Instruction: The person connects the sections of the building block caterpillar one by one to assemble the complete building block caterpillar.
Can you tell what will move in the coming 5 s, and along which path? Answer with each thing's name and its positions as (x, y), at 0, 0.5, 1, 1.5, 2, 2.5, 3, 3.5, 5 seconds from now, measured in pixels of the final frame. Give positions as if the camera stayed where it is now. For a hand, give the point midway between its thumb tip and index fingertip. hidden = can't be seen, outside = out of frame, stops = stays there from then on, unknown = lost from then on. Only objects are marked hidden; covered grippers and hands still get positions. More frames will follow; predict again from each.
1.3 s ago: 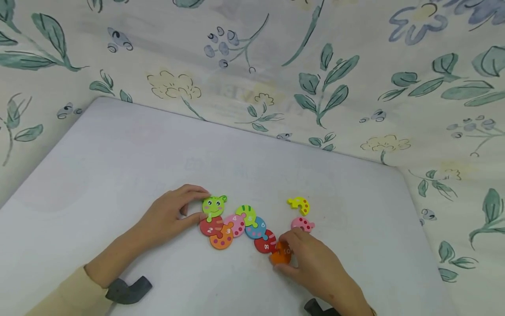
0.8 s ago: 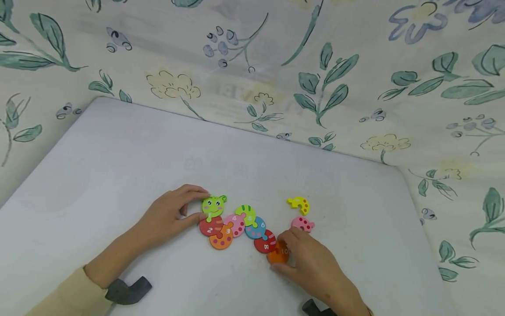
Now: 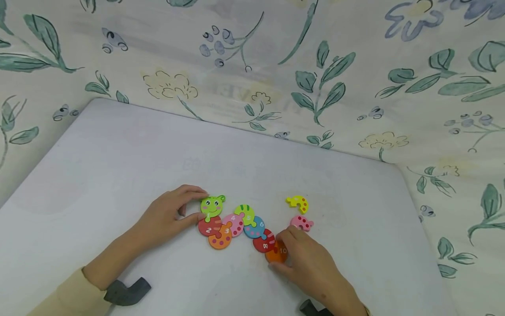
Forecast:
orange number 10 caterpillar piece: (277, 253) (290, 250) (302, 248) (302, 250) stops
red striped number 8 caterpillar piece: (264, 241) (264, 241) (264, 241) (265, 241) (270, 237) (282, 240) (282, 240) (282, 240) (266, 219)
yellow dotted caterpillar piece: (298, 204) (298, 204) (298, 204) (298, 204) (298, 204) (295, 205) (277, 207) (255, 223) (254, 230)
left hand: (202, 208) (202, 208) (202, 208) (206, 211) (240, 252) (234, 243) (230, 237) stops
right hand: (268, 256) (280, 255) (291, 253) (259, 244) (261, 240) (288, 210) (270, 204) (252, 215) (258, 219)

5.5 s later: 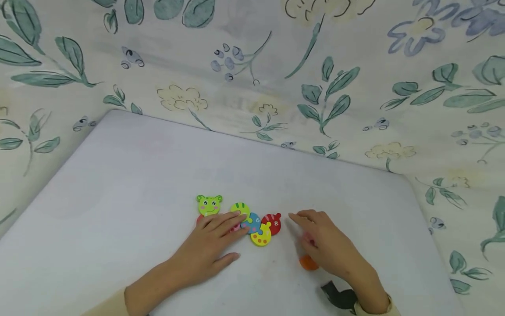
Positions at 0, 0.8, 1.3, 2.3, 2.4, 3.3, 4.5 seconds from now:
orange number 10 caterpillar piece: (309, 262) (305, 241) (292, 266) (292, 266) (292, 266) (295, 226) (292, 231)
pink dotted caterpillar piece: (311, 241) (311, 241) (293, 245) (280, 219) stops
right hand: (287, 232) (293, 248) (289, 243) (275, 213) (278, 216) (285, 232) (285, 235)

